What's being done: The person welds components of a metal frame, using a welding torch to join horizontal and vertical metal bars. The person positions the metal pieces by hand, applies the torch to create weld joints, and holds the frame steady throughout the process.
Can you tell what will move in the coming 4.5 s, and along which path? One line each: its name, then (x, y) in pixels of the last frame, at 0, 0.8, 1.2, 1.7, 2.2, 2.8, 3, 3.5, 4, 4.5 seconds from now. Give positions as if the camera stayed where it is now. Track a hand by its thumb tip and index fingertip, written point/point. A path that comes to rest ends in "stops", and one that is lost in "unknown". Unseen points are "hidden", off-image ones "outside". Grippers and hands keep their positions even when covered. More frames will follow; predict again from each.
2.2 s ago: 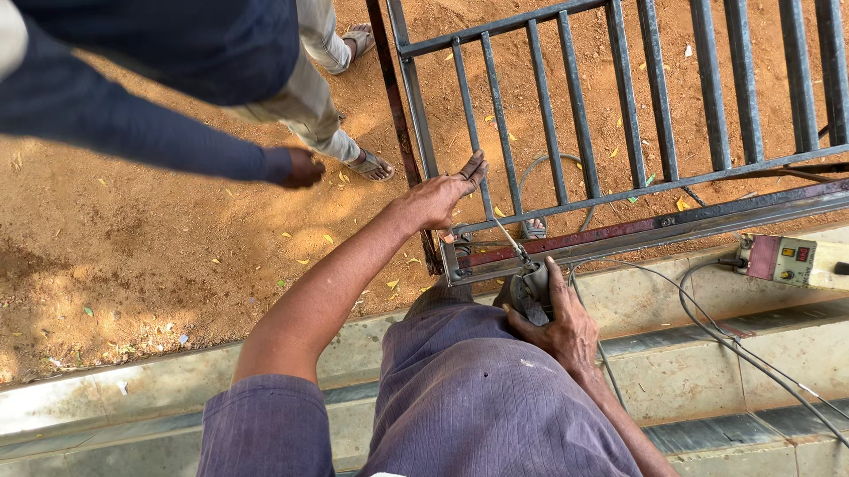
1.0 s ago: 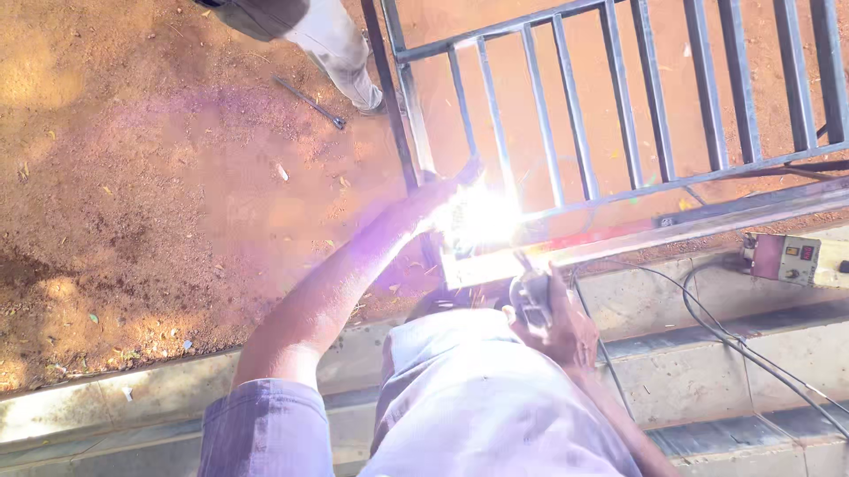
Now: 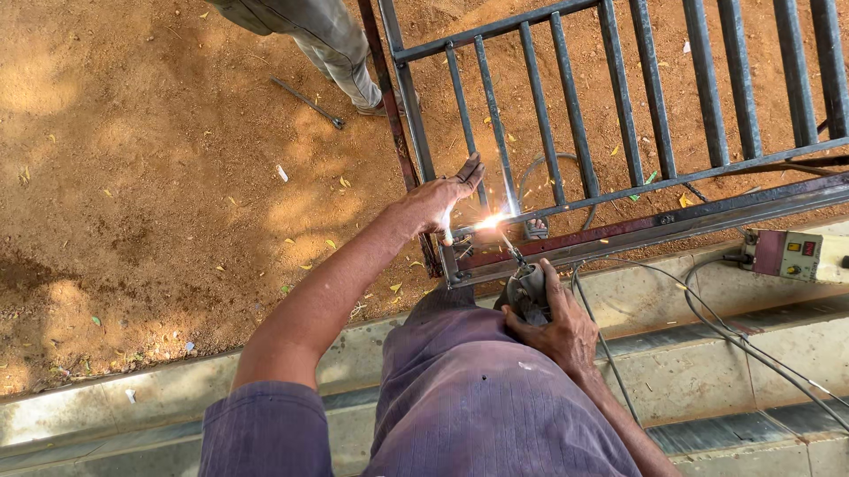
welding electrode holder with rod and cable: (529, 289) (573, 280) (613, 277) (684, 266) (721, 200) (748, 146) (741, 142) outside (788, 122) (752, 94)
left hand: (447, 245)/(475, 165) (446, 244)/(477, 172) (446, 247)/(477, 165) (477, 154)/(461, 142) (458, 147)/(451, 149) (445, 157)/(443, 166) (447, 156)/(446, 165) (458, 147)/(450, 161) (445, 153)/(431, 154) unknown
right hand: (504, 317)/(549, 259) (533, 298)/(590, 253) (568, 289)/(628, 254) (630, 271)/(696, 241) (676, 217)/(739, 182) (712, 169)/(743, 134) (701, 161)/(741, 125) (786, 204)/(846, 166) (799, 113)/(763, 126) (793, 79)/(742, 93)

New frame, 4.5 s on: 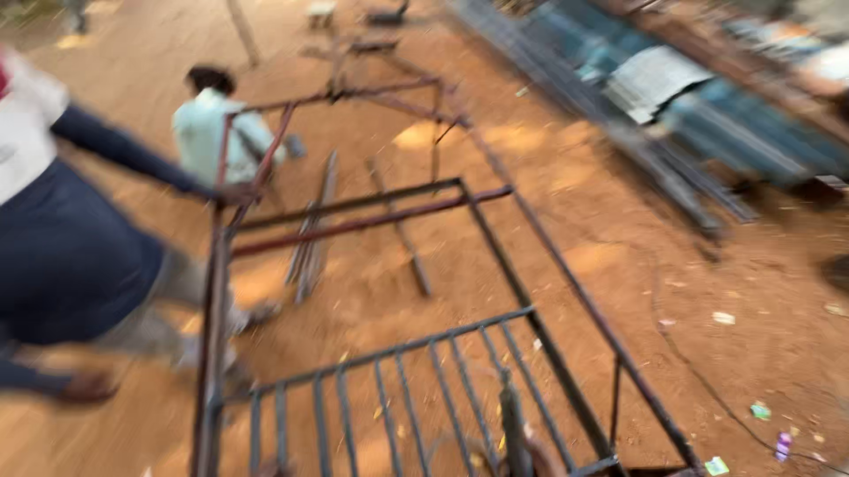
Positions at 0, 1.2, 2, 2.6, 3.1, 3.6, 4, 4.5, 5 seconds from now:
welding electrode holder with rod and cable: (513, 427) (539, 424) (501, 428) (518, 429) (515, 432) (514, 440) (504, 440) (463, 366) (441, 374)
right hand: (532, 416)/(509, 424) (549, 416)/(527, 426) (506, 435)/(502, 440) (520, 434)/(518, 439) (516, 437)/(514, 440) (509, 453)/(512, 445) outside/(511, 432) (448, 408)/(474, 344) (433, 419)/(447, 357)

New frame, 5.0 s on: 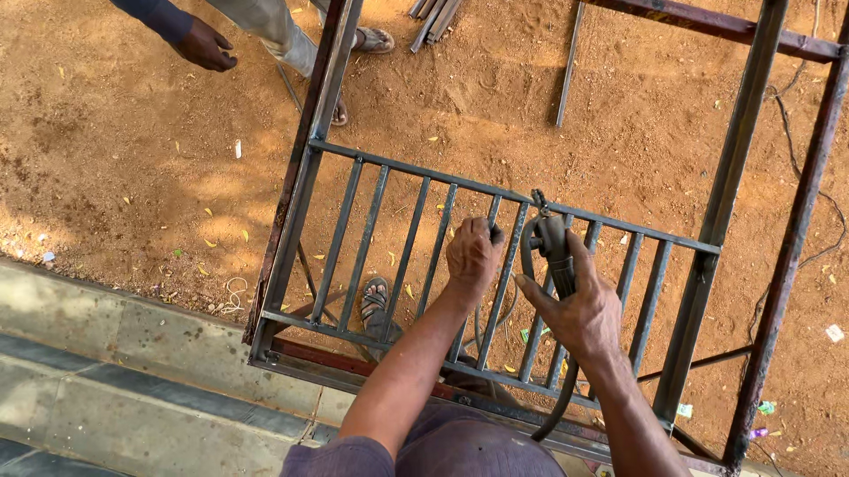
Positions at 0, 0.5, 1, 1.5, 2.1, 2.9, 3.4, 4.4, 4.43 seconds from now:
welding electrode holder with rod and cable: (556, 249) (548, 249) (545, 248) (545, 247) (575, 250) (664, 302) (704, 365) (454, 476) (453, 474)
left hand: (499, 232)/(485, 232) (500, 232)/(486, 228) (498, 233)/(486, 230) (497, 232)/(486, 226) (498, 229)/(485, 229) (474, 282)/(468, 270) (472, 278)/(467, 258) (475, 293)/(463, 289) (475, 294)/(463, 289)
right hand: (521, 284)/(574, 235) (520, 281)/(565, 232) (515, 282)/(562, 231) (513, 281)/(559, 228) (538, 283)/(597, 233) (613, 320)/(688, 291) (649, 375)/(719, 356) (405, 463)/outside (403, 463)/(474, 475)

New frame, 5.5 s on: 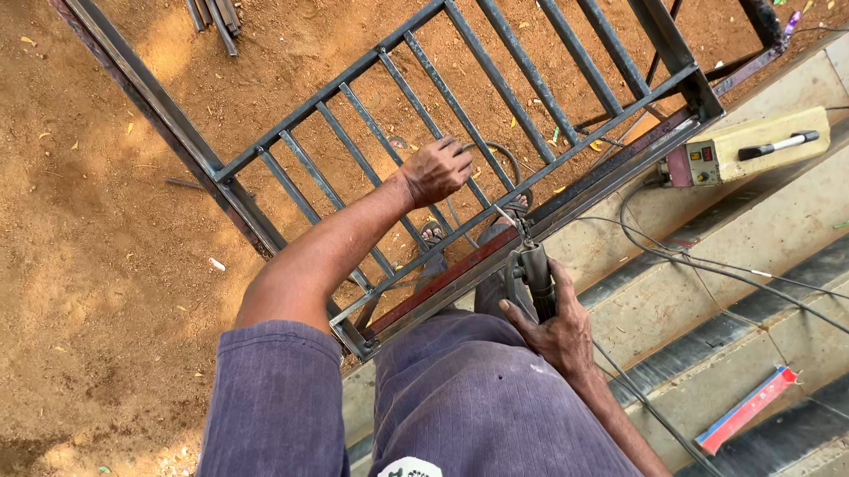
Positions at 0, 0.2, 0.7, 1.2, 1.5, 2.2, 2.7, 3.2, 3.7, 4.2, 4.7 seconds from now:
welding electrode holder with rod and cable: (536, 276) (534, 273) (531, 272) (530, 271) (529, 270) (528, 270) (543, 272) (551, 273) (557, 272) (564, 276) (569, 271)
left hand: (466, 169)/(454, 169) (464, 168)/(454, 169) (464, 167)/(456, 167) (462, 168)/(456, 167) (465, 172)/(457, 168) (458, 167)/(454, 170) (459, 169)/(459, 167) (457, 167)/(454, 167) (468, 187)/(465, 186) (457, 178)/(454, 175) (451, 176)/(451, 172)
right hand: (504, 306)/(549, 258) (503, 305)/(547, 256) (500, 305)/(542, 256) (501, 305)/(542, 256) (500, 305)/(540, 254) (498, 305)/(541, 254) (508, 301)/(557, 256) (514, 299)/(563, 256) (517, 298)/(568, 254) (524, 299)/(577, 258) (529, 295)/(581, 255)

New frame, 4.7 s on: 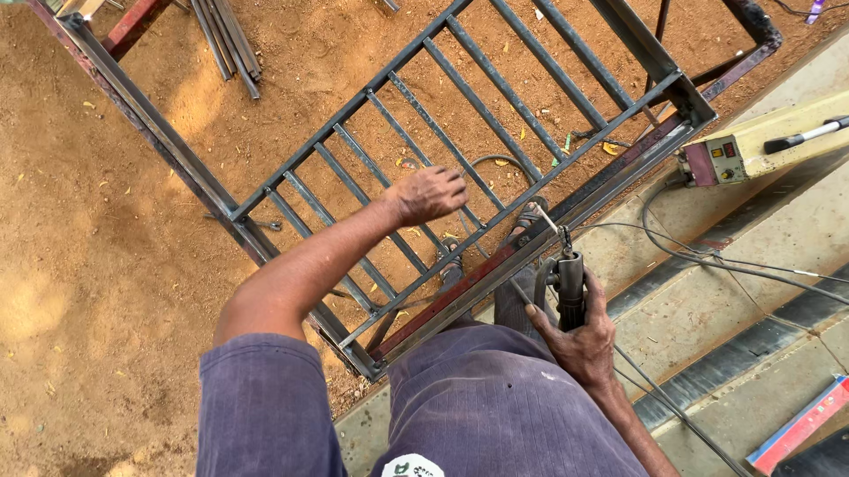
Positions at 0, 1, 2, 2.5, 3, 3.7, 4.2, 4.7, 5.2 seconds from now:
welding electrode holder with rod and cable: (570, 285) (554, 277) (551, 279) stops
left hand: (452, 197)/(453, 193) (474, 177)/(467, 177) (474, 179)/(469, 178) (472, 179)/(470, 178) (476, 181)/(472, 178) (476, 179)/(471, 179) (477, 178)/(471, 178) (483, 175)/(479, 179) (484, 189)/(492, 172)
right hand: (531, 311)/(581, 268) (521, 308)/(566, 259) (519, 310)/(560, 262) (516, 311)/(555, 260) (517, 311)/(556, 261) (516, 310)/(557, 258) (517, 310)/(555, 258) (516, 309)/(557, 262) (519, 307)/(554, 266)

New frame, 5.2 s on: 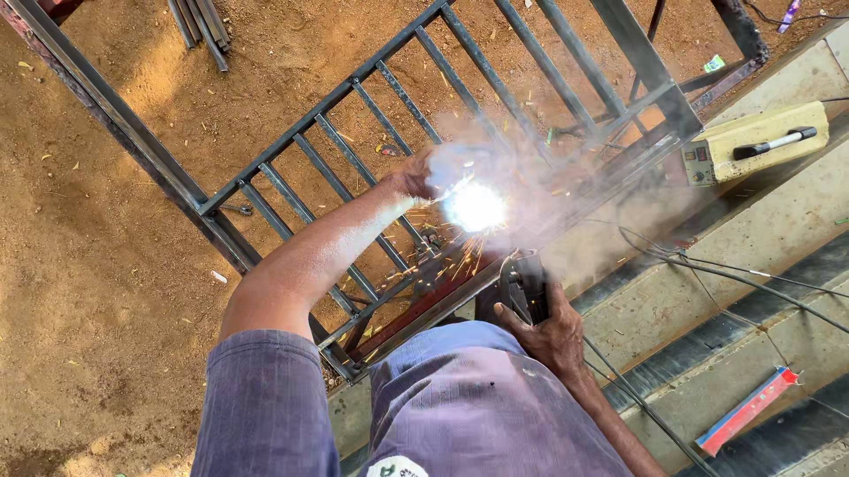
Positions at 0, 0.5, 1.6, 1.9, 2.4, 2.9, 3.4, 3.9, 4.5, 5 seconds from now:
welding electrode holder with rod and cable: (529, 282) (570, 280) (777, 143) outside (482, 42) (465, 71) (458, 76) (456, 78) (457, 78) (473, 59)
left hand: (469, 187)/(478, 169) (459, 177)/(463, 172) (435, 122)/(435, 103) (430, 101)/(412, 102) (423, 99)/(412, 112) (431, 106)/(424, 119) (430, 102)/(426, 118) (427, 118)/(433, 133) (432, 116)/(431, 127) (424, 102)/(420, 115)
right hand: (501, 309)/(537, 270) (529, 301)/(573, 261) (707, 229)/(760, 149) (672, 92)/outside (474, 101)/(483, 16) (461, 119)/(465, 43) (457, 123)/(459, 51) (457, 126)/(457, 55) (457, 127)/(457, 56) (468, 116)/(477, 37)

